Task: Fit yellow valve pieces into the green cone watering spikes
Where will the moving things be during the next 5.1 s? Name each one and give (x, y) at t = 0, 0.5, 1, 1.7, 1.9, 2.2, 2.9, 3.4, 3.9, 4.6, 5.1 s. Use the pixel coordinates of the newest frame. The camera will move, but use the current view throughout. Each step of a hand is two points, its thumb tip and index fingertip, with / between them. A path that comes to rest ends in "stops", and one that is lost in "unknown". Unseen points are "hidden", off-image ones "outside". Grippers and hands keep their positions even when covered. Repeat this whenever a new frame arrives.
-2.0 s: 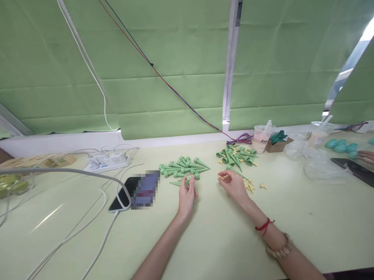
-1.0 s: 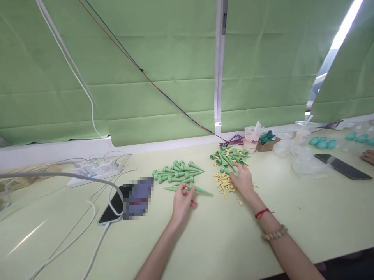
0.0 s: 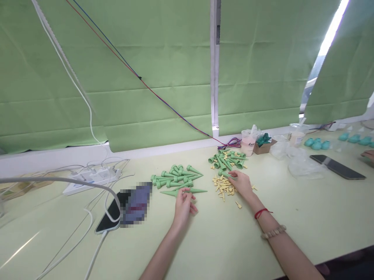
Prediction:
green cone watering spike: (227, 175) (199, 188) (203, 203) (204, 210) (203, 209) (201, 212) (200, 214) (200, 211) (202, 209) (198, 214) (199, 211)
small yellow valve piece: hidden hidden (206, 197) (208, 201) (208, 198) (206, 198) (204, 203) (205, 202) (206, 200) (206, 207) (203, 202)
left hand: (193, 191)/(189, 191) (198, 190)/(197, 186) (202, 193)/(201, 184) (205, 195)/(208, 197) (203, 192)/(209, 196) (203, 195)/(204, 194) (201, 193)/(203, 201) (201, 191)/(206, 196) (202, 192)/(206, 192) (206, 195)/(206, 199) (203, 193)/(201, 191)
right hand: (229, 177)/(229, 174) (204, 187)/(202, 189) (204, 187)/(214, 200) (211, 191)/(217, 205) (209, 192)/(217, 204) (205, 190)/(215, 199) (207, 195)/(215, 208) (205, 193)/(214, 209) (206, 190)/(210, 207) (207, 196)/(209, 212) (202, 194)/(205, 207)

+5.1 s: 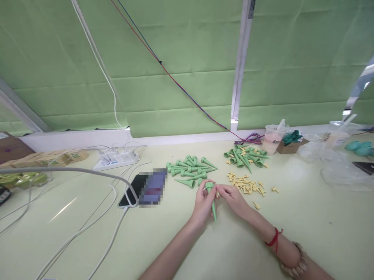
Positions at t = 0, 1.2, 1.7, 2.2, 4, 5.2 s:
left hand: (219, 186)/(215, 183) (215, 182)/(212, 182) (215, 182)/(212, 182) (215, 182)/(212, 182) (211, 180)/(214, 184) (212, 180)/(213, 182)
right hand: (218, 186)/(219, 200) (216, 188)/(212, 188) (216, 187)/(211, 184) (215, 190)/(211, 186) (213, 192)/(215, 191) (215, 188)/(212, 190)

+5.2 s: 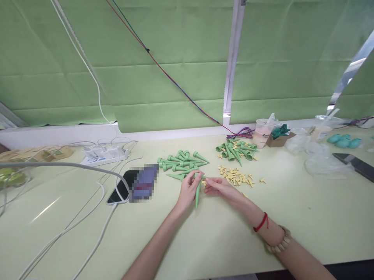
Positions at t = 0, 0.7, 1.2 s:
right hand: (205, 182)/(203, 184) (204, 191)/(207, 193) (206, 187)/(208, 190)

